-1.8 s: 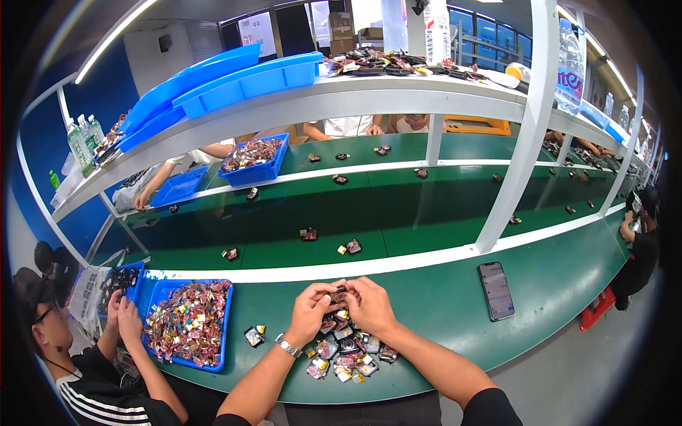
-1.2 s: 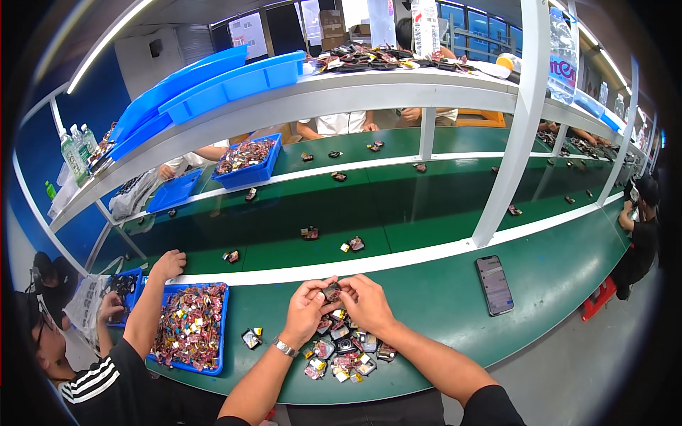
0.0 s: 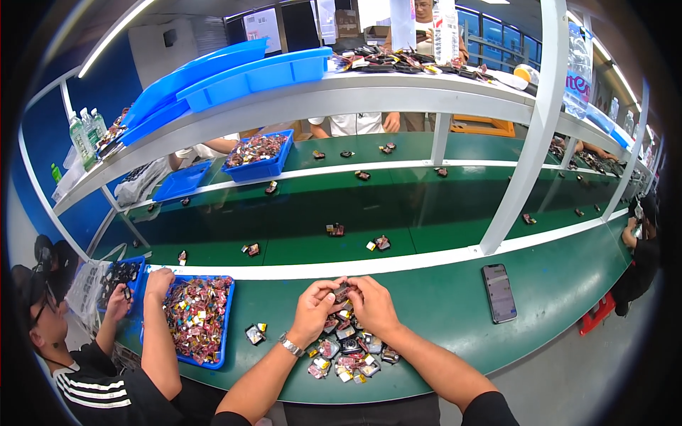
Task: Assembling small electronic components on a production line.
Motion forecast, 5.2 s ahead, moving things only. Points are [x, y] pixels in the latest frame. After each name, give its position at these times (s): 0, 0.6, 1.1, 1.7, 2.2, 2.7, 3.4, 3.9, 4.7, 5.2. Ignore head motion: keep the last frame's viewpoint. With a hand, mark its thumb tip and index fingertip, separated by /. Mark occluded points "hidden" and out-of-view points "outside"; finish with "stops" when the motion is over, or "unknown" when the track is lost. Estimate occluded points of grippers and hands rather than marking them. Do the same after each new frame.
black-cased module with pink circuit board: [342, 292] [333, 288] [332, 288] [327, 283] [322, 280] [305, 272] [316, 274] [337, 287] [331, 292] [331, 292]
black-cased module with silver battery: [380, 243] [380, 243] [380, 243] [384, 255] [381, 273] [379, 287] stops
black-cased module with pink circuit board: [336, 229] [336, 229] [336, 229] [336, 229] [351, 231] hidden hidden hidden hidden hidden
black-cased module with silver battery: [252, 249] [252, 249] [252, 249] [252, 249] [252, 249] [252, 249] [299, 294] hidden hidden hidden
left hand: [333, 293]/[336, 287] [322, 288]/[325, 280] [323, 287]/[326, 279] [317, 282]/[322, 274] [311, 277]/[316, 269] [293, 272]/[295, 262] [305, 274]/[308, 265] [328, 287]/[334, 277] [326, 291]/[331, 281] [326, 290]/[330, 282]
right hand: [350, 295]/[350, 280] [342, 298]/[345, 280] [376, 271]/[378, 256] [389, 259]/[393, 246] [364, 239]/[367, 218] [325, 287]/[323, 269] [339, 297]/[335, 277] [343, 298]/[341, 289] [336, 298]/[337, 291] [335, 297]/[332, 289]

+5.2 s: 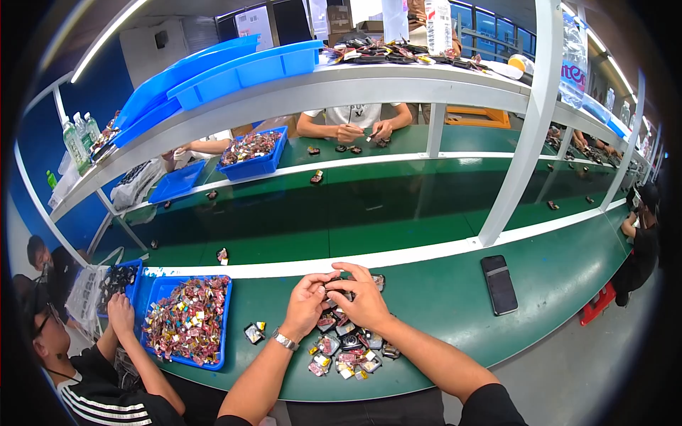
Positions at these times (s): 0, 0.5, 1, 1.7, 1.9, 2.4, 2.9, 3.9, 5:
black-cased module with pink circuit board: [329, 289] [333, 287] [323, 287] [327, 286] [327, 287] [336, 289] [335, 290] [333, 290] [368, 227]
right hand: [333, 293]/[330, 285] [334, 292]/[329, 284] [339, 288]/[337, 281] [336, 290]/[338, 284] [338, 290]/[337, 283] [338, 288]/[339, 285] [337, 281]/[339, 275] [331, 290]/[332, 282] [378, 216]/[383, 213]

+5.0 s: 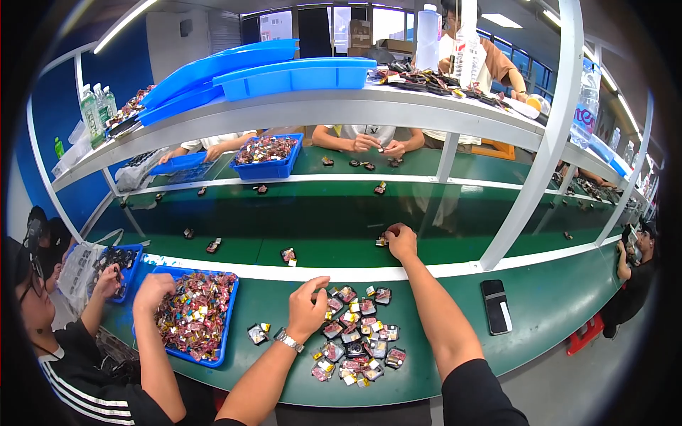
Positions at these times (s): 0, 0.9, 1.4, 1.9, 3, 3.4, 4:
black-cased module with pink circuit board: [384, 240] [426, 240] stops
black-cased module with silver battery: [382, 295] [382, 295] [377, 290] [349, 298] stops
left hand: [322, 289]/[326, 277] [323, 289]/[328, 282] [331, 289]/[334, 281] [341, 294]/[349, 292] [347, 306]/[354, 293] [344, 301]/[352, 293] [343, 299]/[349, 292]
right hand: [387, 232]/[392, 230] [384, 311]/[392, 282] [377, 302]/[373, 284] [360, 313]/[350, 291] [357, 312]/[356, 307] [357, 309]/[357, 304] [353, 309]/[350, 301]

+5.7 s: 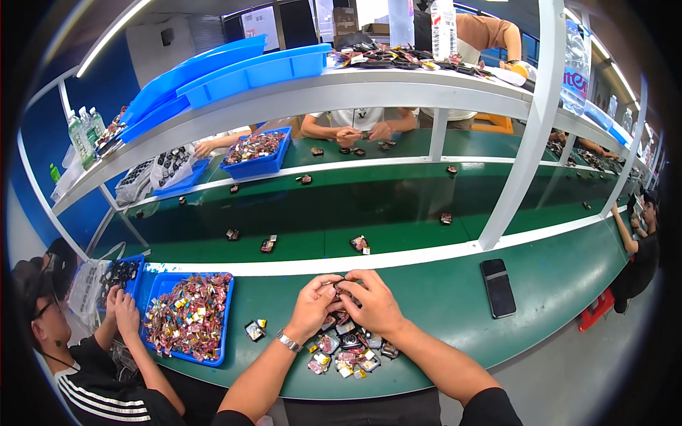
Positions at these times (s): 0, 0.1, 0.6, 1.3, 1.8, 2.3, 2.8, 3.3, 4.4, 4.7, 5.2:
black-cased module with pink circuit board: [445, 218] [445, 218] [445, 218] [389, 251] [331, 280] [300, 286] [345, 249] [368, 244] stops
black-cased module with silver battery: [340, 291] [341, 292] [353, 293] [414, 238] stops
black-cased module with silver battery: [360, 244] [360, 244] [360, 244] [360, 244] [360, 244] [360, 244] [360, 244] [403, 240] [292, 293] [302, 294] [312, 300]
left hand: [333, 288]/[339, 278] [335, 289]/[340, 279] [337, 290]/[343, 278] [329, 284]/[333, 274] [339, 285]/[343, 271] [323, 282]/[328, 265] [326, 280]/[320, 257] [327, 284]/[329, 267] [335, 288]/[341, 277] stops
right hand: [346, 294]/[344, 286] [346, 293]/[346, 286] [349, 284]/[351, 276] [455, 218]/[470, 214] [348, 285]/[359, 263] [353, 287]/[355, 265] [348, 249]/[353, 244] [395, 244]/[411, 226] [346, 296]/[343, 289] [350, 296]/[346, 290] [345, 293]/[343, 290]

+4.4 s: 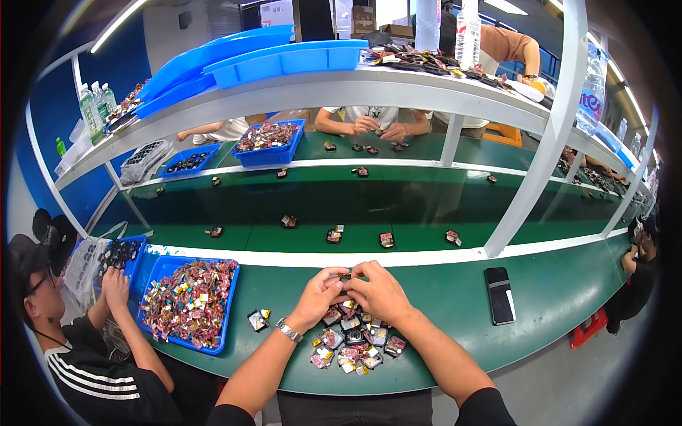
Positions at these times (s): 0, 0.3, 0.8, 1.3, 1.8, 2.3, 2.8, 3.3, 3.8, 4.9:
black-cased module with silver battery: [345, 280] [350, 281] [356, 284] [360, 284] [357, 285] [355, 284] [352, 283] [350, 281] [347, 281] [356, 238]
right hand: [353, 292]/[350, 285] [356, 292]/[353, 286] [352, 289]/[350, 285] [351, 289]/[351, 286] [349, 292]/[349, 286] [348, 292]/[346, 284] [346, 293]/[343, 283] [350, 288]/[351, 280] [348, 286]/[349, 279] [392, 234]/[411, 227]

